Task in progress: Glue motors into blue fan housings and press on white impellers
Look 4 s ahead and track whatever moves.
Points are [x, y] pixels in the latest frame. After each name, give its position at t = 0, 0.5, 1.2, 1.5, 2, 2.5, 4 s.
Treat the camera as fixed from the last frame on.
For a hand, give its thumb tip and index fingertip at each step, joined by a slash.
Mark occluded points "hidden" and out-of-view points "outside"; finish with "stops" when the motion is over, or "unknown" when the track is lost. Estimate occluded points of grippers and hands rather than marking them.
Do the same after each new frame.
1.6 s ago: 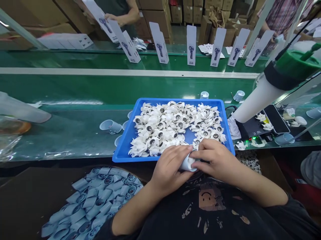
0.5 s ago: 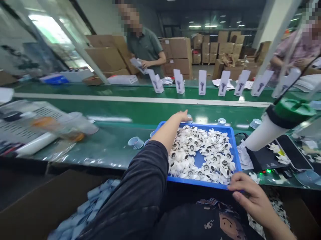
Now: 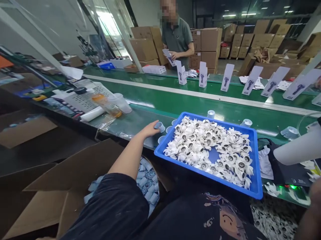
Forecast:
white glue dispenser with green cap: [301, 148] outside [301, 154] [306, 159] [320, 165] outside outside
light blue fan housing: [160, 127] [178, 144] [231, 194] [232, 196] [228, 184] [196, 155] [195, 155]

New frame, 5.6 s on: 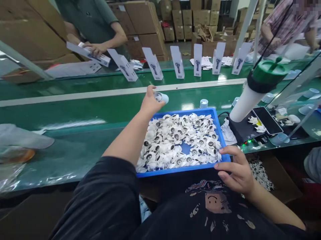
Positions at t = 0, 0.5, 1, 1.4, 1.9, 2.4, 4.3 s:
white glue dispenser with green cap: [252, 95] [252, 95] [253, 116] [253, 123] [251, 128] [250, 130] [254, 125]
light blue fan housing: [161, 98] [163, 108] stops
light blue fan housing: [112, 151] [112, 151] [112, 151] [112, 151] [112, 151] [100, 142] [49, 155]
light blue fan housing: [117, 159] [117, 159] [117, 159] [117, 159] [109, 147] [113, 149] [113, 149]
left hand: [165, 106]/[158, 91] [138, 114]/[141, 104] [131, 162]/[108, 145] [129, 160]/[122, 142] [120, 150]/[111, 139] [113, 135]/[102, 128] [71, 148]/[70, 142]

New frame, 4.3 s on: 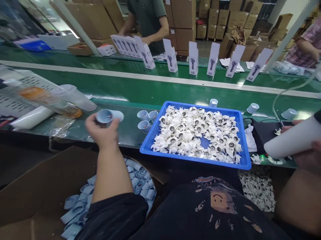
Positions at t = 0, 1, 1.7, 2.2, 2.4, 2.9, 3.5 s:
white glue dispenser with green cap: [297, 137] [285, 136] [283, 131] [265, 113] stops
light blue fan housing: [109, 117] [229, 172] [224, 164] [177, 133] [178, 135] [179, 143] [192, 154]
white plastic impeller: hidden hidden hidden hidden hidden [212, 133] [198, 155]
left hand: [117, 116]/[116, 111] [239, 179]/[232, 166] [229, 179]/[229, 154] [188, 140]/[176, 125] [186, 140]/[177, 125] [188, 151]/[186, 130] [198, 157]/[202, 145]
right hand: [308, 138]/[311, 122] outside/[279, 138] [315, 132]/[279, 113] [222, 133]/[221, 130] [214, 127]/[212, 130] [210, 130]/[208, 133] [196, 156]/[193, 154]

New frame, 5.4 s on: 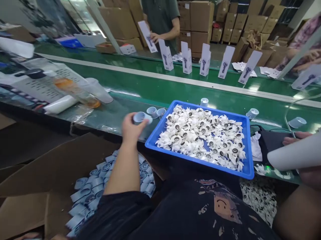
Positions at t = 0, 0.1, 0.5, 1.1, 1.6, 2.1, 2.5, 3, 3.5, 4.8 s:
white glue dispenser with green cap: hidden hidden [301, 138] [294, 144] [293, 143] [286, 137] [286, 137] [286, 137] [286, 137] hidden
light blue fan housing: [142, 118] [134, 118] [219, 164] [230, 176] [222, 163] [170, 133] [167, 132] [191, 155] [194, 164] [205, 104]
white plastic impeller: hidden hidden hidden hidden hidden hidden hidden [211, 150] [201, 163] hidden
left hand: [150, 119]/[140, 113] [148, 118]/[136, 111] [223, 175]/[226, 156] [239, 184]/[235, 169] [225, 176]/[226, 146] [180, 136]/[171, 126] [180, 137]/[169, 122] [199, 168]/[200, 147] [202, 168]/[203, 152] [160, 104]/[157, 101]

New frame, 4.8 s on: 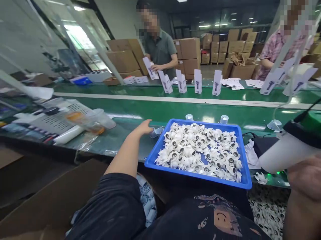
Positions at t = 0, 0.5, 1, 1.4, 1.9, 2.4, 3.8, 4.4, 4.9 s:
white glue dispenser with green cap: hidden [289, 150] [260, 136] [257, 140] [258, 138] [277, 140] stops
light blue fan housing: [152, 131] [143, 132] [217, 179] [218, 179] [220, 177] [185, 150] [199, 172] [184, 158] [176, 119]
white plastic impeller: hidden hidden hidden hidden hidden hidden [204, 173] [184, 158] hidden
left hand: [158, 125]/[156, 122] [146, 132]/[141, 122] [229, 191]/[225, 169] [232, 189]/[223, 175] [227, 187]/[226, 165] [193, 155]/[187, 144] [205, 176]/[208, 163] [194, 168]/[190, 150] [179, 115]/[176, 111]

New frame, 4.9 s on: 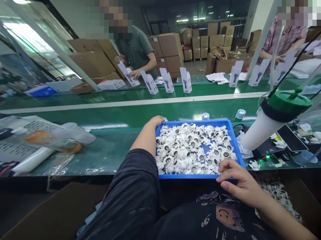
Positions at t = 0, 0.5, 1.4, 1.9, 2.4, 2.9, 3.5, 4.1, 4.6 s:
white glue dispenser with green cap: [266, 125] [279, 126] [249, 142] [247, 135] [266, 134] stops
light blue fan housing: [164, 120] [171, 123] stops
light blue fan housing: [146, 139] [144, 140] [218, 183] [219, 180] [161, 162] [169, 166] [170, 177] [168, 179] [169, 182]
white plastic impeller: hidden hidden hidden hidden hidden hidden [197, 151] [182, 161] [197, 165]
left hand: [167, 115]/[164, 112] [152, 142]/[149, 136] [230, 190]/[223, 173] [230, 187]/[223, 168] [168, 166]/[156, 152] [176, 174]/[173, 154] [176, 190]/[177, 164] [162, 194]/[174, 161] [172, 198]/[178, 165]
right hand: [221, 185]/[217, 185] [283, 128]/[276, 119] [243, 153]/[227, 140] [241, 153]/[231, 138] unknown

